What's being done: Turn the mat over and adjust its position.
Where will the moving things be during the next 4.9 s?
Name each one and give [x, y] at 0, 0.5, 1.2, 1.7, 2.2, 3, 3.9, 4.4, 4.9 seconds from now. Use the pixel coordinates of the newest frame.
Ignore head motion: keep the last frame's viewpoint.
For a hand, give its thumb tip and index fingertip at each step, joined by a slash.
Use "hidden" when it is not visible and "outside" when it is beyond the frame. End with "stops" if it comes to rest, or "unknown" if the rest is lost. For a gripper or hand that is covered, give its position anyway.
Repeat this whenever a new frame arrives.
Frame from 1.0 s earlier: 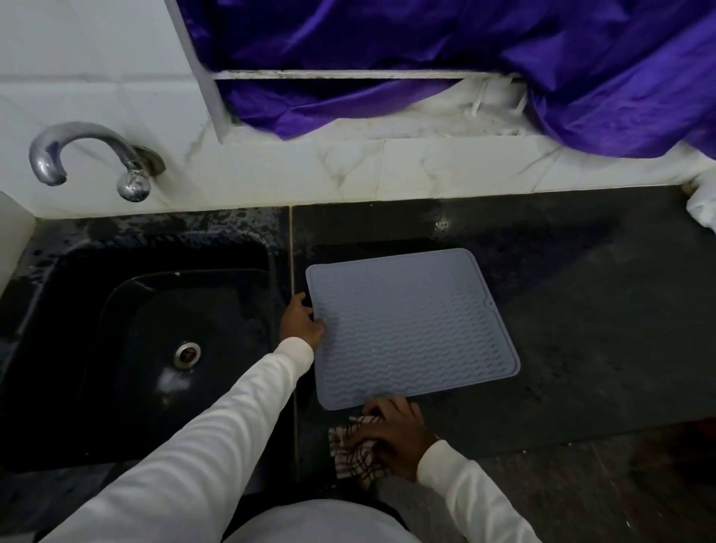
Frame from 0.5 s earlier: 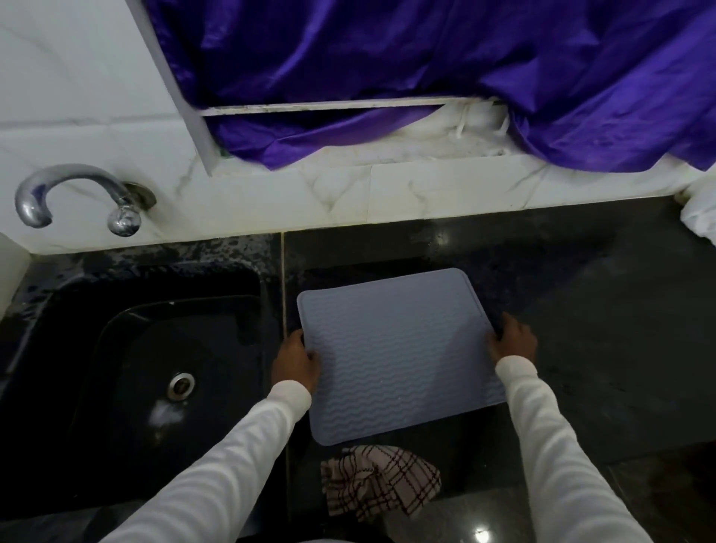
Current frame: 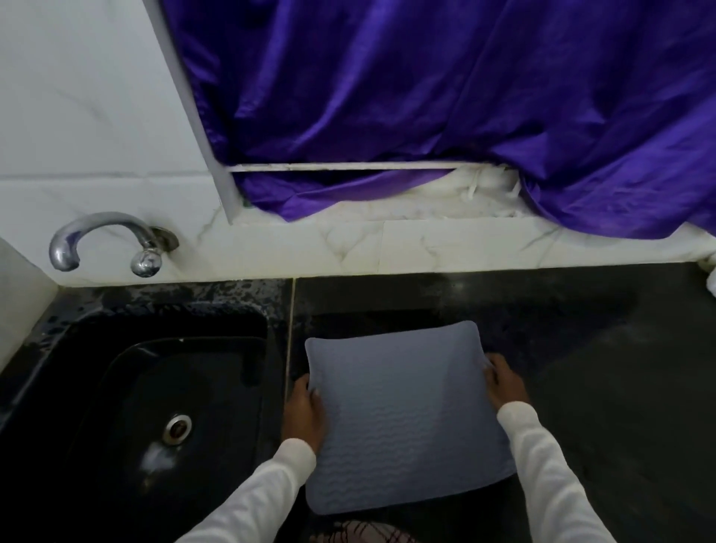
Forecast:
grey silicone mat: [407, 416] [395, 376] [381, 349] [380, 346] [378, 339] [381, 336] [382, 346] [383, 338] [380, 333]
left hand: [317, 389]/[316, 376] [296, 340]/[292, 325] [297, 303]/[294, 295] [310, 340]/[295, 325] [304, 358]/[300, 332] [314, 366]/[299, 331] [308, 344]/[300, 317] [309, 364]/[298, 343] [307, 379]/[300, 363]
right hand: [488, 368]/[483, 363] [473, 320]/[470, 313] [449, 299]/[449, 294] [457, 327]/[460, 316] [471, 349]/[462, 333] [467, 355]/[465, 336] [459, 323]/[454, 309] [463, 350]/[476, 328] [474, 368]/[480, 361]

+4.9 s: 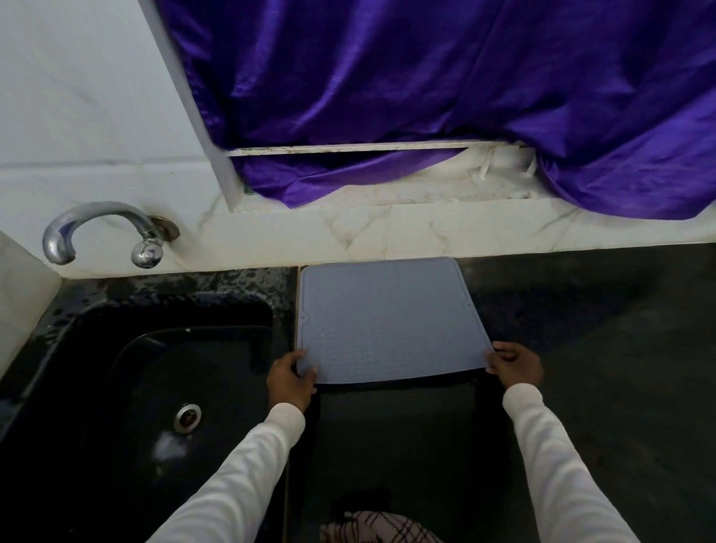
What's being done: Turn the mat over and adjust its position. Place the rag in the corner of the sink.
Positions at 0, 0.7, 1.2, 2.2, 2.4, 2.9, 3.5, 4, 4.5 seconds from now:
checked rag: [378, 528] [378, 528] [378, 528] outside [373, 522] [267, 432] [26, 442] stops
left hand: [315, 370]/[307, 354] [316, 375]/[306, 358] [317, 376]/[305, 358] [374, 501]/[374, 473] [371, 538]/[375, 490] [222, 449]/[210, 425] outside outside outside
right hand: [486, 357]/[492, 350] [489, 358]/[493, 355] [491, 358]/[492, 355] outside/[362, 510] [360, 505]/[358, 473] [248, 447]/[246, 397] outside outside outside

